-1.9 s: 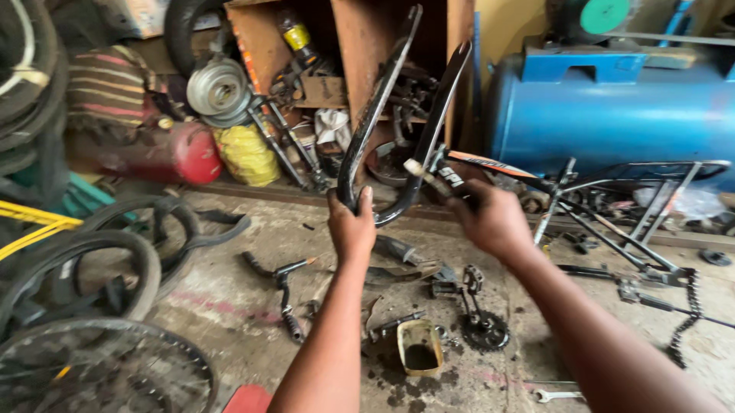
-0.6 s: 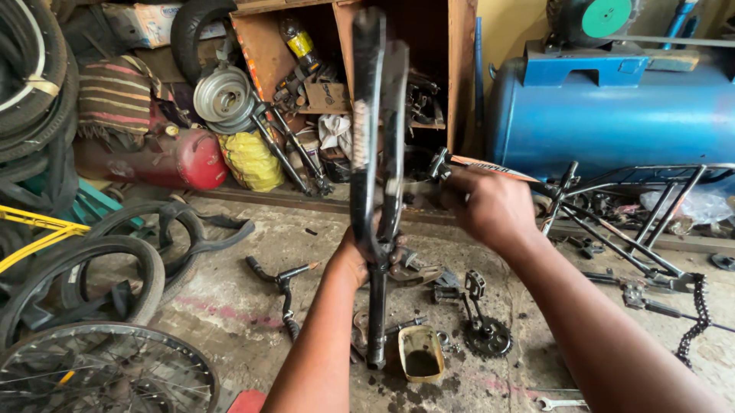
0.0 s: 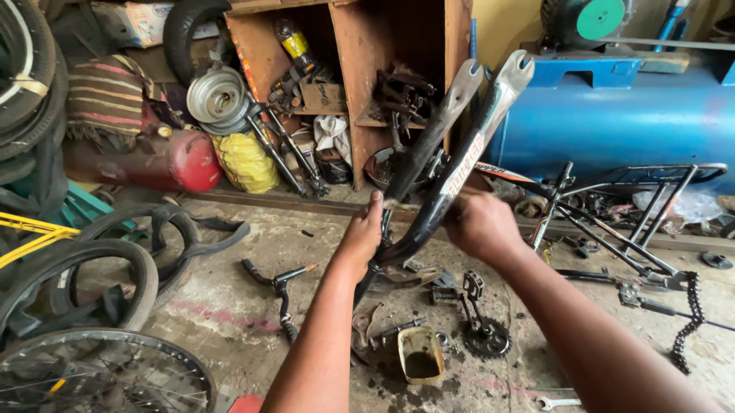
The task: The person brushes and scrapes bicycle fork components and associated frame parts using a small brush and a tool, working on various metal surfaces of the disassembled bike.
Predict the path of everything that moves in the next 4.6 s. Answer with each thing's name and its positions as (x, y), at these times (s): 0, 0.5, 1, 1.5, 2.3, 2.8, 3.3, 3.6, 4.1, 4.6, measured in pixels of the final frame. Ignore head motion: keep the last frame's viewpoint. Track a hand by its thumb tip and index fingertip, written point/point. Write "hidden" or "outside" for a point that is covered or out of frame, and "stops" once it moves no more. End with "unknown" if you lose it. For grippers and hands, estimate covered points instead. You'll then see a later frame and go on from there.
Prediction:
black bicycle fork: (425, 206) (413, 199) (405, 217) (400, 214) (384, 220) (364, 244) (359, 289) (363, 299) (365, 309) (381, 318)
small toothbrush: (419, 208) (479, 173) (457, 151) (425, 156) (418, 211) (443, 151) (435, 305) (432, 356) (427, 300) (406, 247)
left hand: (374, 193)/(386, 203) (376, 188)/(372, 200) (377, 175)/(375, 188) (354, 176)/(349, 178) (248, 154)/(268, 153) (320, 174)/(325, 174) (349, 221)/(360, 224) (357, 237)/(369, 248) (356, 230)/(369, 241) (372, 227)/(381, 226)
right hand: (444, 216)/(450, 212) (476, 192)/(470, 201) (440, 183)/(454, 182) (422, 187)/(443, 174) (425, 227)/(441, 201) (442, 184)/(452, 183) (442, 322)/(436, 317) (434, 359)/(439, 361) (437, 313)/(436, 305) (422, 257)/(423, 256)

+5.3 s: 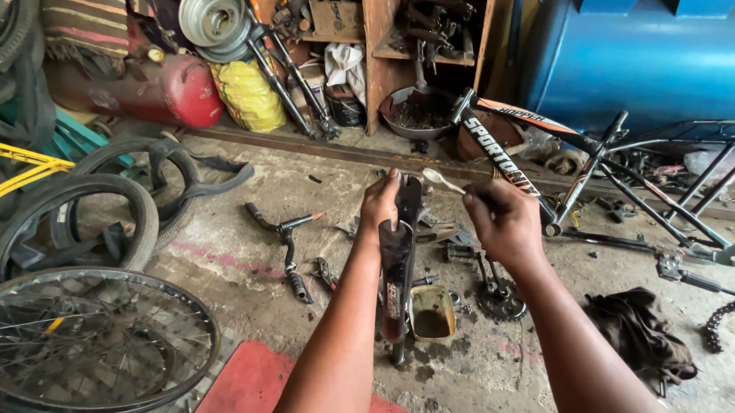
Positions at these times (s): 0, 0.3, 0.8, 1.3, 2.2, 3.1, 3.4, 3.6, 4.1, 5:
black bicycle fork: (396, 275) (411, 276) (412, 277) (413, 277) (414, 282) (408, 278) (409, 277) (406, 278) (412, 281) (409, 293)
small toothbrush: (452, 187) (428, 212) (429, 201) (434, 187) (429, 200) (437, 204) (430, 193) (429, 200) (430, 218) (440, 201)
left hand: (394, 175)/(402, 184) (398, 177)/(412, 175) (389, 176)/(412, 182) (395, 178)/(414, 182) (390, 178)/(410, 180) (394, 174)/(407, 180) (388, 178)/(408, 182) (390, 177)/(403, 185) (389, 183)/(409, 187) (379, 211)/(389, 201)
right hand: (467, 196)/(469, 194) (442, 219)/(443, 209) (444, 210)/(446, 203) (446, 201)/(449, 198) (446, 211)/(448, 209) (450, 212)/(453, 209) (447, 208)/(452, 205) (446, 216)/(446, 212) (441, 224)/(445, 219) (445, 221)/(436, 223)

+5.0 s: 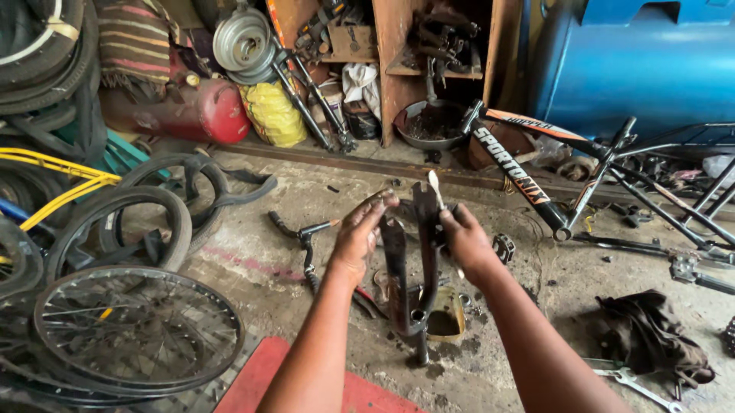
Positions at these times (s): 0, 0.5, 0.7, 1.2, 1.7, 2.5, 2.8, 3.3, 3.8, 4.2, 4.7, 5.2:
black bicycle fork: (411, 281) (423, 265) (404, 258) (400, 255) (409, 256) (417, 259) (415, 261) (412, 261) (411, 261) (415, 261) (403, 261) (402, 260)
small toothbrush: (440, 198) (448, 211) (450, 241) (455, 301) (467, 213) (424, 190) (423, 188) (425, 214) (422, 206) (438, 191) (430, 188) (412, 228)
left hand: (381, 205)/(392, 198) (403, 194)/(395, 188) (389, 190)/(399, 186) (393, 187)/(405, 184) (393, 176)/(406, 177) (387, 181)/(408, 180) (385, 178)/(406, 182) (389, 173)/(408, 176) (391, 177)/(410, 181) (390, 179)/(404, 178) (384, 189)/(398, 188) (377, 187)/(398, 187)
right hand: (445, 216)/(438, 218) (455, 227)/(455, 227) (459, 276)/(461, 273) (459, 301)/(466, 307) (476, 229)/(476, 229) (436, 207)/(439, 207) (436, 204)/(439, 203) (430, 223)/(433, 225) (429, 218)/(434, 221) (440, 208)/(437, 214) (431, 204)/(430, 208) (423, 234)/(424, 232)

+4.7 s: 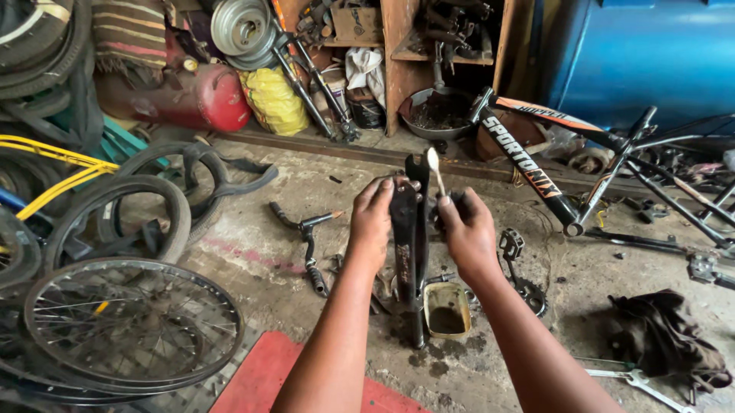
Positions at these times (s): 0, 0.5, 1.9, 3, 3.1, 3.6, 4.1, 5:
black bicycle fork: (410, 258) (408, 257) (382, 258) (391, 271) (394, 269) (387, 257) (384, 257) (395, 204)
small toothbrush: (440, 180) (420, 223) (409, 202) (404, 227) (411, 218) hidden hidden (460, 177)
left hand: (389, 181)/(404, 180) (382, 178)/(404, 179) (365, 169)/(382, 172) (356, 175)/(394, 188) (365, 178)/(397, 187) (372, 187)/(397, 210) (388, 209)/(397, 232) (405, 184)/(395, 198)
right hand: (440, 198)/(439, 202) (431, 230)/(433, 227) (412, 221)/(410, 228) (417, 234)/(423, 232) (429, 227)/(429, 220) (431, 263)/(430, 269) (429, 270)/(432, 264) (450, 196)/(461, 203)

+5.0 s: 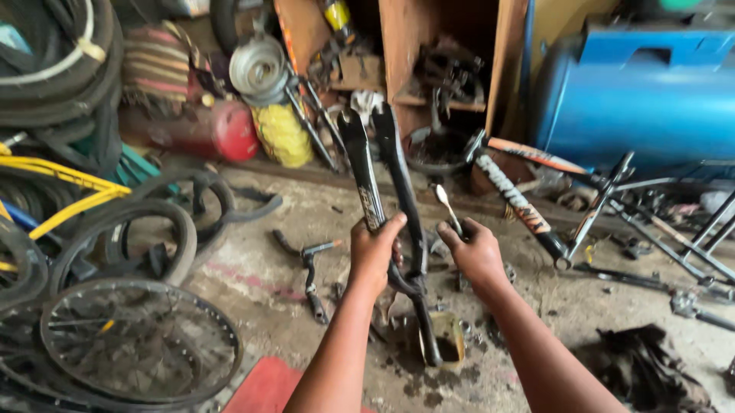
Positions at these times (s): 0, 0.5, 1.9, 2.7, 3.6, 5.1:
black bicycle fork: (394, 235) (406, 263) (411, 196) (336, 79) (340, 190) (358, 196)
small toothbrush: (451, 213) (433, 223) (452, 223) (470, 216) (563, 149) (438, 197)
left hand: (402, 218)/(393, 230) (334, 122)/(340, 132) (351, 51)/(390, 71) (375, 51)/(377, 75) (389, 176)/(375, 169) (371, 174)/(387, 182)
right hand: (442, 230)/(453, 236) (438, 244)/(453, 215) (427, 248)/(440, 212) (447, 231)/(466, 211) (568, 166)/(555, 163) (455, 221)/(448, 203)

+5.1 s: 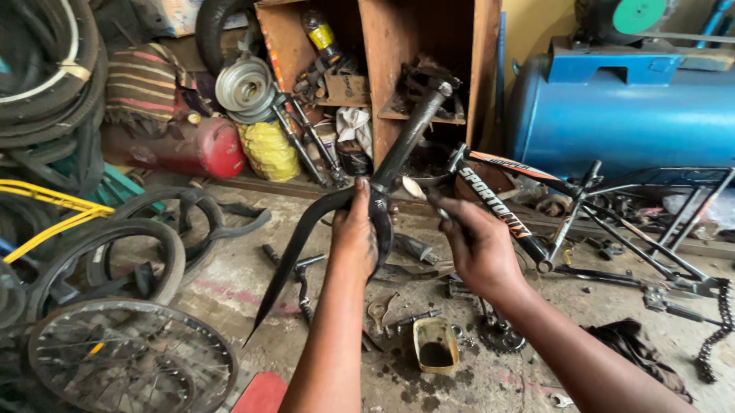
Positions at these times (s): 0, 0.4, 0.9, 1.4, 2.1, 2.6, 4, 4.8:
black bicycle fork: (350, 201) (365, 202) (381, 209) (383, 213) (354, 208) (322, 228) (356, 211) (351, 248)
small toothbrush: (428, 200) (436, 194) (407, 198) (437, 162) (454, 181) (501, 171) (512, 171) (457, 180)
left hand: (363, 179)/(378, 187) (347, 178)/(376, 191) (348, 183)/(386, 193) (359, 194)/(392, 212) (404, 202)/(378, 204) (411, 212)/(393, 197) (390, 201)/(396, 206) (368, 247)/(358, 250)
right hand: (446, 221)/(438, 205) (452, 212)/(443, 193) (422, 220)/(409, 199) (462, 187)/(447, 175) (478, 202)/(472, 191) (514, 192)/(498, 177) (520, 187)/(516, 165) (475, 195)/(472, 180)

